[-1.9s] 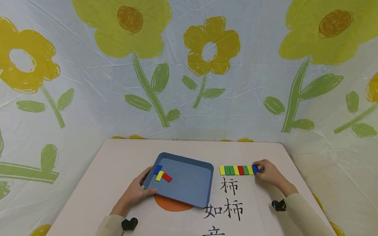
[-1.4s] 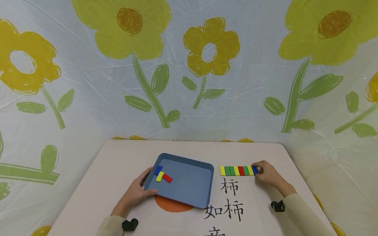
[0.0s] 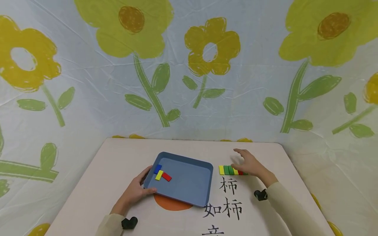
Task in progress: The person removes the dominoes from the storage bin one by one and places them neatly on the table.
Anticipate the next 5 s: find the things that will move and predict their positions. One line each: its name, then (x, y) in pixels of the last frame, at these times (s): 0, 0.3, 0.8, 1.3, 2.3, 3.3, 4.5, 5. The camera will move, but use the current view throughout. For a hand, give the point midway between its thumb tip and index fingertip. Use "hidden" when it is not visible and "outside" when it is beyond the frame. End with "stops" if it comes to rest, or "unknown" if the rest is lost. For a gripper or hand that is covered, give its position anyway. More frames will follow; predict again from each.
red domino: (167, 177) (167, 177) (167, 177) (167, 177) (166, 177) (179, 167) (222, 156) (241, 161)
right hand: (234, 158) (213, 156) (182, 166) (168, 175) (165, 177) (179, 168) (222, 158) (240, 163)

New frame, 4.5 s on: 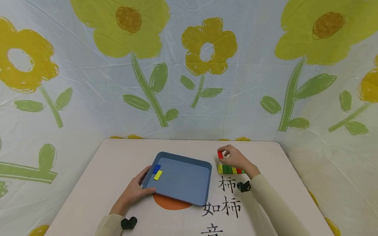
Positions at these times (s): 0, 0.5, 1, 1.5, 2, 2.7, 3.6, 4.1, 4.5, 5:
red domino: (220, 155) (239, 160) (254, 166) stops
right hand: (220, 157) (238, 162) (253, 168) (257, 170) (256, 170) (257, 169) (215, 152) (184, 155) (169, 164) (161, 168)

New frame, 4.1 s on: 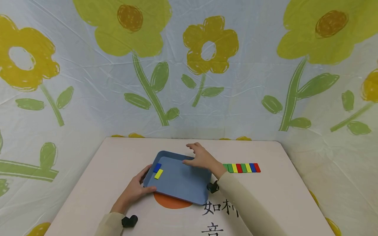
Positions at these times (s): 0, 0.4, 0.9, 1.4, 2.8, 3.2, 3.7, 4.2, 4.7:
yellow domino: (159, 174) (159, 174) (159, 174) (158, 174) (176, 166) (190, 157) (219, 156) (239, 162) (249, 165)
right hand: (184, 154) (170, 163) (162, 167) (159, 172) (175, 167) (190, 159) (218, 157) (239, 164) (249, 167)

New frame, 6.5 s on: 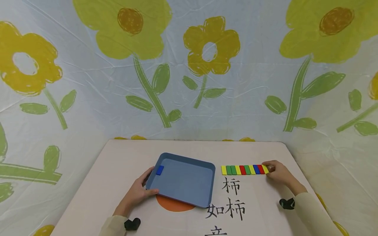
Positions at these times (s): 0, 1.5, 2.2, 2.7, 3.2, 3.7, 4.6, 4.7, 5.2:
blue domino: (160, 170) (160, 170) (160, 170) (160, 170) (160, 170) (160, 170) (161, 170) (163, 169) (177, 165)
right hand: (267, 172) (252, 157) (201, 150) (176, 159) (165, 171) (161, 172) (160, 171) (162, 171) (177, 165)

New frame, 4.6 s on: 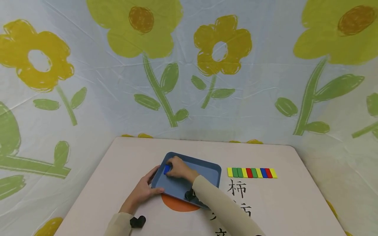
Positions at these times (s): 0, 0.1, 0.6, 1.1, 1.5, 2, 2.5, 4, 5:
blue domino: (167, 169) (169, 169) (183, 165) (200, 158) (217, 156) (243, 159) (260, 162) (281, 173) (279, 173)
right hand: (166, 170) (167, 170) (183, 165) (199, 160) (218, 158) (244, 160) (261, 164) (283, 175) (281, 175)

